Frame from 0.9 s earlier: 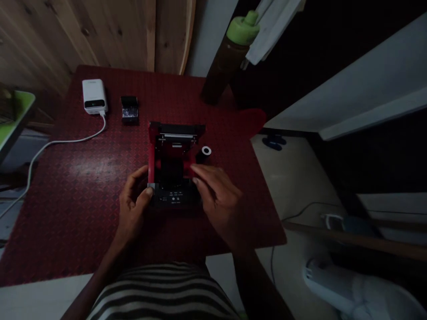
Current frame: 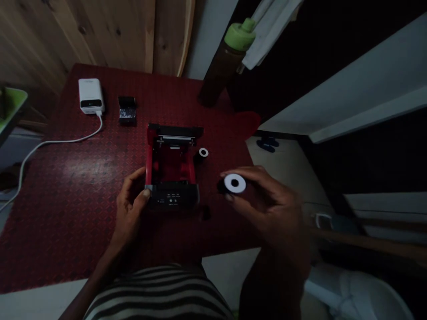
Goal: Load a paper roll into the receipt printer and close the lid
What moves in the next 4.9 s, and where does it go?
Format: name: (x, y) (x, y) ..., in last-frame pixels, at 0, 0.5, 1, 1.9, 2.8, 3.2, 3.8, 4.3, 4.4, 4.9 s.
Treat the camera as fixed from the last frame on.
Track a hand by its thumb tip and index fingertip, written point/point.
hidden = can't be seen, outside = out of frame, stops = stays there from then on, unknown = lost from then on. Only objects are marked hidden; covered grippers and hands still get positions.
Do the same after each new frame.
black paper roll with white end: (232, 184) (199, 192) stops
black paper roll with white end: (202, 156) (202, 156) (204, 155) (168, 169) (168, 169) (170, 170) hidden hidden hidden hidden
right hand: (220, 190)/(218, 178) (199, 199)/(192, 183) (209, 166)/(207, 155) (177, 172)/(167, 173) (174, 181)/(164, 192) (182, 180)/(170, 186) (182, 188)/(171, 190) (180, 192)/(168, 184) (186, 195)/(177, 180) (189, 207)/(202, 183)

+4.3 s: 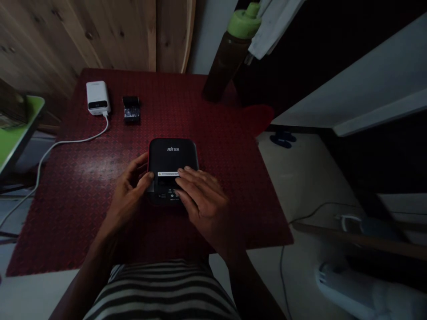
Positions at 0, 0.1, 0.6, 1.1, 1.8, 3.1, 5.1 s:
black paper roll with white end: hidden hidden hidden (173, 172) (169, 164) (204, 147) (203, 148)
left hand: (156, 171)/(152, 155) (153, 173)/(151, 159) (152, 179)/(149, 165) (154, 180)/(149, 165) (150, 182)/(149, 167) (147, 180)/(148, 166) (151, 181)/(151, 165)
right hand: (181, 187)/(169, 180) (186, 191)/(177, 175) (190, 203)/(202, 178) (187, 202)/(202, 177) (170, 159)/(162, 162) (201, 147)/(205, 142) unknown

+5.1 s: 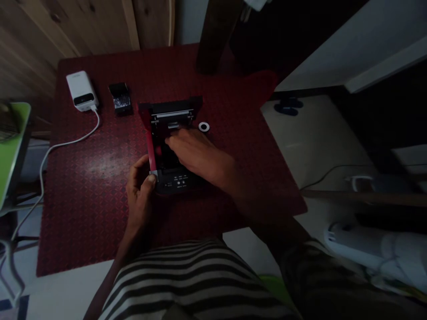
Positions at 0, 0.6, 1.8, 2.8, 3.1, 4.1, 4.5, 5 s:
black paper roll with white end: hidden (173, 157) hidden hidden hidden (173, 154) (210, 154) (211, 173)
left hand: (154, 173)/(151, 156) (152, 174)/(151, 159) (160, 159)/(152, 142) (154, 172)/(151, 154) (156, 172)/(151, 154) (153, 174)/(150, 156) stops

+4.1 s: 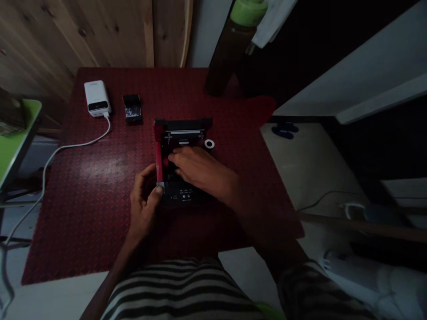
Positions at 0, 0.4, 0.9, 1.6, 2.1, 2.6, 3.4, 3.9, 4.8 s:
black paper roll with white end: (179, 166) (221, 172) (215, 188) stops
black paper roll with white end: (209, 146) (209, 146) (209, 146) (209, 147) (239, 151) (176, 165) (179, 166) (180, 167) hidden
left hand: (160, 184)/(157, 165) (160, 183)/(158, 166) (159, 184)/(157, 166) (159, 184)/(157, 166) (159, 184)/(158, 166) (159, 184)/(157, 166) (159, 185)/(157, 166) (143, 116)/(153, 129) (164, 174)/(159, 152)
right hand: (177, 165)/(169, 167) (216, 178)/(212, 167) (213, 193)/(206, 182) (215, 158)/(211, 144) (226, 161)/(220, 147) (182, 165)/(175, 168) (183, 178)/(173, 189) (191, 178)/(180, 181) (191, 187)/(181, 186)

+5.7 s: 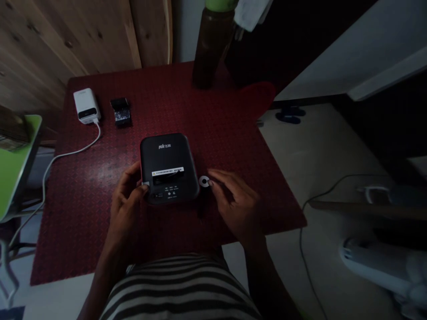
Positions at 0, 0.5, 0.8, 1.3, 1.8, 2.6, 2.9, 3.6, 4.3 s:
black paper roll with white end: (204, 184) (204, 184) (204, 184) (204, 184) (204, 184) (204, 184) (204, 184) (186, 172) (165, 162)
black paper roll with white end: hidden (167, 166) (165, 165) (165, 163) (171, 156) (196, 139) stops
right hand: (211, 181)/(203, 175) (200, 170)/(187, 167) (164, 159)/(159, 164) (164, 156)/(154, 155) (175, 159)/(168, 154) (197, 148)/(196, 135) (214, 179)/(209, 172) (194, 173)/(178, 166) (165, 159)/(163, 168)

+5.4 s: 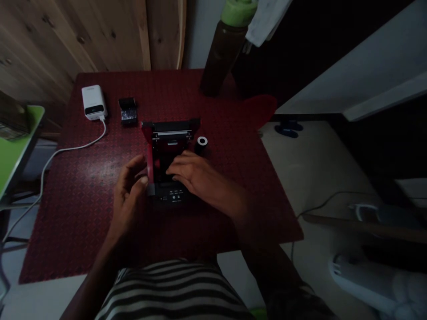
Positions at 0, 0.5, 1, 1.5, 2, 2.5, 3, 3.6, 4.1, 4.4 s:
left hand: (147, 176)/(144, 159) (142, 161)/(137, 149) (144, 164)/(141, 155) (138, 129)/(140, 117) (153, 166)/(146, 144) (156, 177)/(148, 153) (151, 186)/(148, 165) stops
right hand: (171, 173)/(168, 186) (173, 171)/(168, 182) (174, 173)/(174, 182) (180, 172)/(174, 179) (181, 187)/(173, 190) (174, 193)/(169, 191) (193, 203)/(202, 180) (185, 203)/(196, 182) (206, 180)/(195, 170) (170, 165)/(163, 168)

